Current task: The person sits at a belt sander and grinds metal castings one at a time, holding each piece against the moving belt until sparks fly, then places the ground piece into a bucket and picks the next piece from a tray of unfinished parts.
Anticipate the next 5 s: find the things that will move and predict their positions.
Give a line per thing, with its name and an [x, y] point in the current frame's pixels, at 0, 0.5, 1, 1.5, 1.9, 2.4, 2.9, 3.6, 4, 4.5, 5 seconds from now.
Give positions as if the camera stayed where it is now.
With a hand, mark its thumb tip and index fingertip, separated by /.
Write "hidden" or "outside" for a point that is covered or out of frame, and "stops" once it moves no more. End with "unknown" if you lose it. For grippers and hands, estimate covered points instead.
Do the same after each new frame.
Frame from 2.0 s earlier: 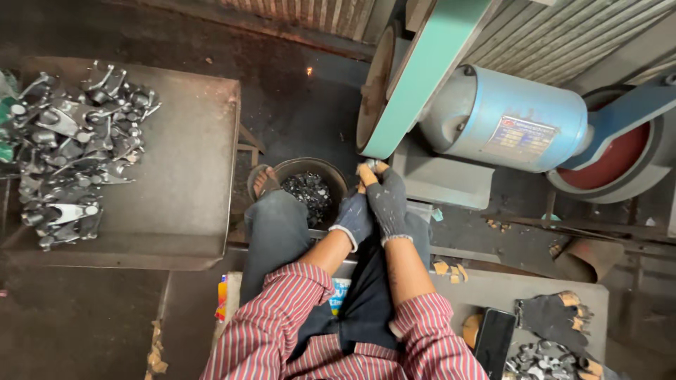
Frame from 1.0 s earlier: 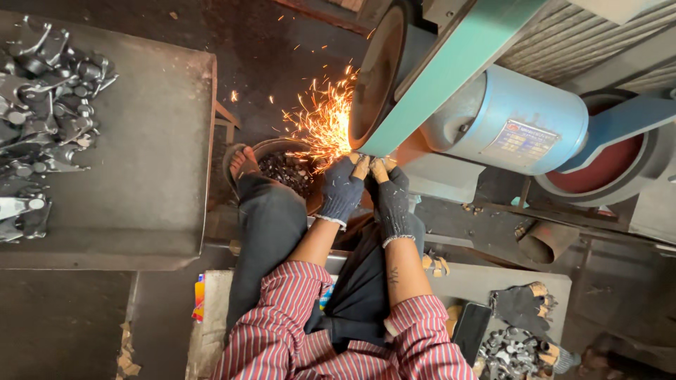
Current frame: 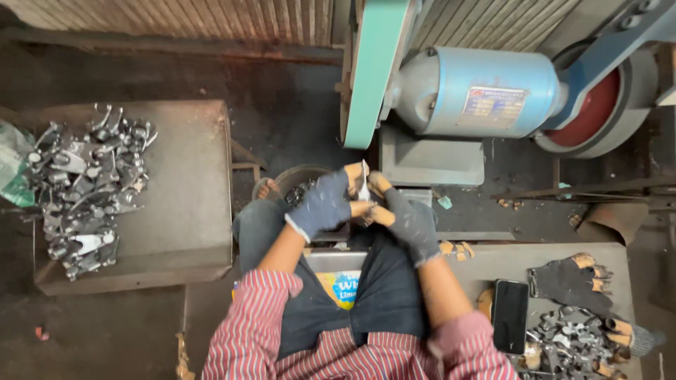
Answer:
forked metal casting: [363, 184] [357, 178] [361, 193] [363, 174] [356, 172] [361, 186] [358, 162] [372, 158] hidden hidden hidden
forked metal casting: [93, 243] [93, 243] [93, 243] [93, 243] [93, 243] [93, 243] [93, 243] [93, 243] [188, 230] [309, 213] [347, 158]
left hand: [363, 207]/[365, 176] [360, 190]/[363, 176] [363, 213]/[354, 175] [368, 197]/[372, 182] [356, 181]/[362, 174] [365, 211]/[371, 184] [353, 162]/[352, 161] [362, 175]/[352, 164] [119, 241]/[66, 237] [319, 219]/[313, 215] [347, 162]/[340, 163]
right hand: [364, 213]/[361, 182] [353, 190]/[355, 172] [352, 209]/[359, 187] [359, 201]/[356, 173] [360, 171]/[355, 176] [364, 187]/[357, 185] [359, 163]/[353, 167] [383, 161]/[385, 151] [322, 253]/[330, 239] [326, 213]/[322, 204] [350, 154]/[338, 160]

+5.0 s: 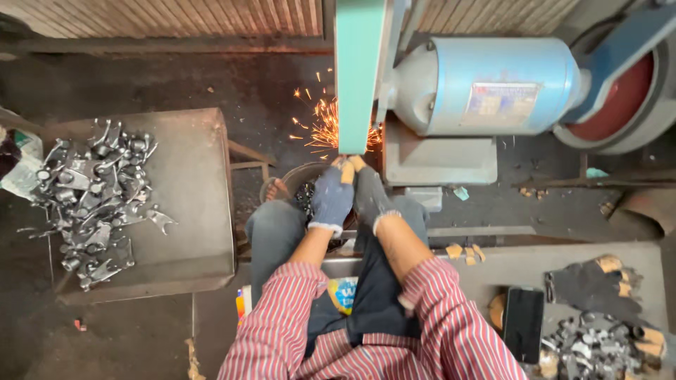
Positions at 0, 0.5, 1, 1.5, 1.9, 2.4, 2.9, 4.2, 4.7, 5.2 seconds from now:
forked metal casting: [348, 158] [365, 160] [372, 164] [349, 159] [354, 160] [362, 162] [353, 158] [380, 261] [390, 333] [378, 338]
left hand: [348, 162]/[342, 163] [365, 164]/[366, 161] [378, 177]/[382, 174] [345, 174]/[342, 168] [359, 170]/[359, 162] [360, 177]/[371, 175] [350, 163]/[350, 159] [360, 273]/[375, 277] [373, 352]/[387, 335] [365, 333]/[386, 321]
right hand: [351, 154]/[339, 160] [373, 163]/[366, 162] [391, 167]/[392, 152] [349, 162]/[344, 163] [361, 160]/[351, 162] [358, 167]/[357, 166] [364, 163]/[362, 164] [381, 274]/[382, 238] [399, 354]/[375, 306] [382, 365]/[383, 327]

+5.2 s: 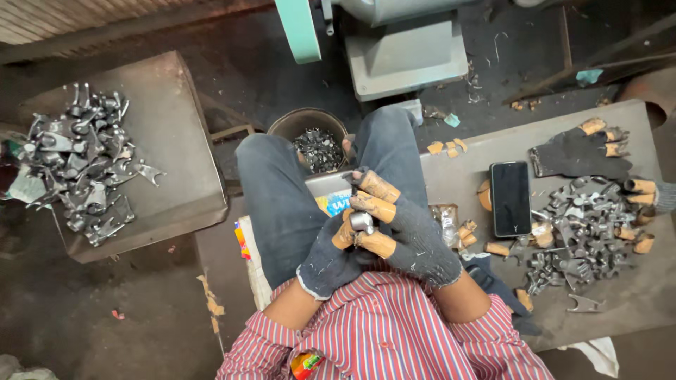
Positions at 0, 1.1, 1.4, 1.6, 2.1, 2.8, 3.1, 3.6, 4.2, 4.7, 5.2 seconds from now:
forked metal casting: [360, 221] [343, 225] [340, 210] [345, 208] [345, 210] [351, 217] [356, 217] [355, 216] [356, 212] [343, 216] [339, 215]
left hand: [349, 222]/[368, 209] [345, 220]/[362, 209] [324, 213]/[340, 198] [325, 218]/[344, 214] [323, 222]/[346, 214] [333, 231]/[334, 211] [344, 239]/[338, 217] [351, 234]/[341, 209] [353, 230]/[336, 212] [328, 233]/[327, 220] [327, 229]/[326, 214]
right hand: [363, 237]/[357, 200] [328, 242]/[327, 198] [343, 236]/[344, 194] [357, 224]/[354, 189] [361, 221]/[359, 187] [356, 221]/[350, 183] [358, 220]/[351, 183] [358, 215]/[352, 181] [358, 221]/[355, 185] [350, 225]/[354, 168] [348, 233]/[342, 190]

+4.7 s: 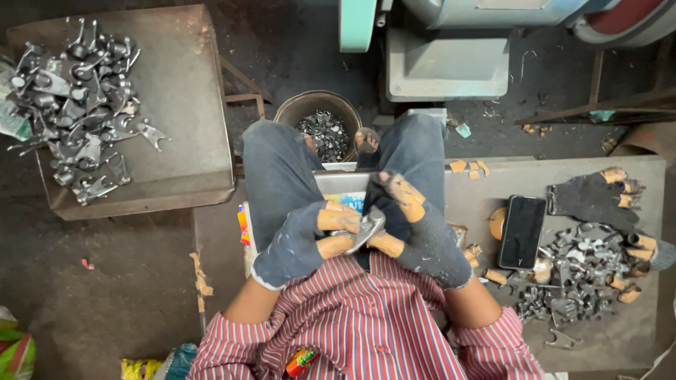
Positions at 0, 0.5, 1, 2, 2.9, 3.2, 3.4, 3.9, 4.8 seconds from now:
forked metal casting: [368, 227] [360, 223] [370, 197] [358, 81] [365, 133] [364, 81] [359, 86] [359, 92] [385, 77]
left hand: [348, 241]/[351, 228] [343, 233]/[344, 218] [358, 207]/[359, 182] [369, 99]/[373, 80] [377, 158]/[371, 111] [375, 103]/[379, 87] [356, 80]/[368, 82] [358, 97]/[367, 82] [383, 97]/[371, 86]
right hand: [371, 236]/[390, 181] [368, 243]/[370, 199] [371, 215]/[378, 187] [359, 102]/[351, 81] [374, 133]/[356, 125] [352, 108]/[353, 103] [352, 95]/[353, 85] [359, 88]/[351, 84] [397, 80]/[389, 79]

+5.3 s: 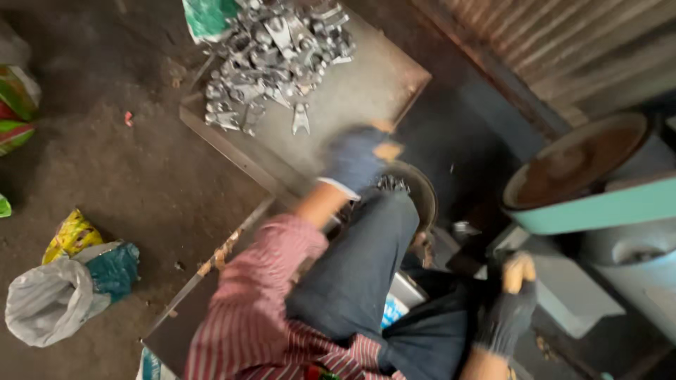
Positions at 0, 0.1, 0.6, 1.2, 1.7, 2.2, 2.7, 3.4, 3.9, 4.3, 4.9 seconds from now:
forked metal casting: [301, 117] [317, 125] [393, 164] [481, 209] [498, 227] [504, 244] [489, 217] [499, 237] [490, 216] [506, 231] [503, 241]
left hand: [390, 154]/[387, 139] [323, 116]/[302, 102] [453, 272]/[460, 240] [486, 220]/[482, 209] [494, 229]/[493, 227] [488, 252]/[494, 244] [473, 222]/[474, 214] [483, 236]/[485, 232] [484, 217]/[484, 217] [498, 230]/[496, 226] [489, 244]/[487, 235]
right hand: [513, 260]/[515, 249] [479, 265]/[487, 250] [465, 247]/[447, 233] [490, 211]/[475, 206] [503, 238]/[497, 230] [510, 262]/[523, 253] [493, 218]/[481, 215] [499, 239]/[492, 233] [489, 225]/[482, 220] [507, 236]/[496, 231] [497, 254]/[496, 242]

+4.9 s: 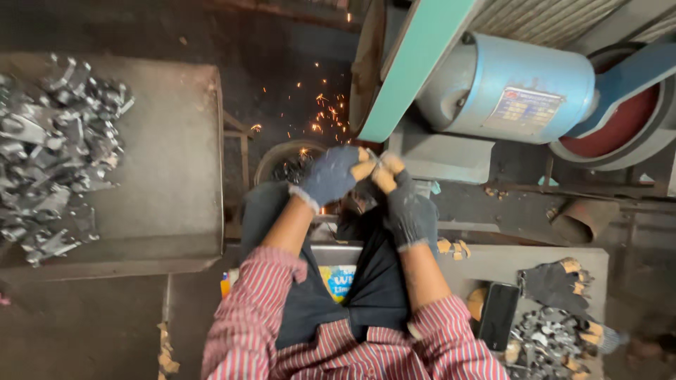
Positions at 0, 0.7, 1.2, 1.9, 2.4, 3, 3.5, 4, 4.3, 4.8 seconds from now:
forked metal casting: [374, 159] [359, 154] [364, 199] [358, 153] [367, 180] [372, 147] [394, 143] hidden hidden hidden
forked metal casting: [83, 223] [83, 223] [83, 223] [83, 223] [83, 223] [83, 223] [84, 220] [84, 218] [181, 187] [346, 205]
left hand: [368, 169]/[365, 162] [365, 170]/[370, 154] [374, 224]/[357, 175] [353, 164]/[359, 157] [369, 206]/[374, 168] [369, 151]/[366, 155] [388, 162]/[387, 152] [116, 217]/[107, 217] [185, 190]/[162, 165] [348, 210]/[344, 200]
right hand: [376, 173]/[373, 163] [354, 166]/[349, 149] [363, 204]/[347, 198] [353, 165]/[349, 166] [366, 188]/[369, 169] [375, 154]/[369, 161] [395, 140]/[382, 142] [312, 216]/[317, 192] [320, 234]/[323, 210] [354, 198]/[344, 189]

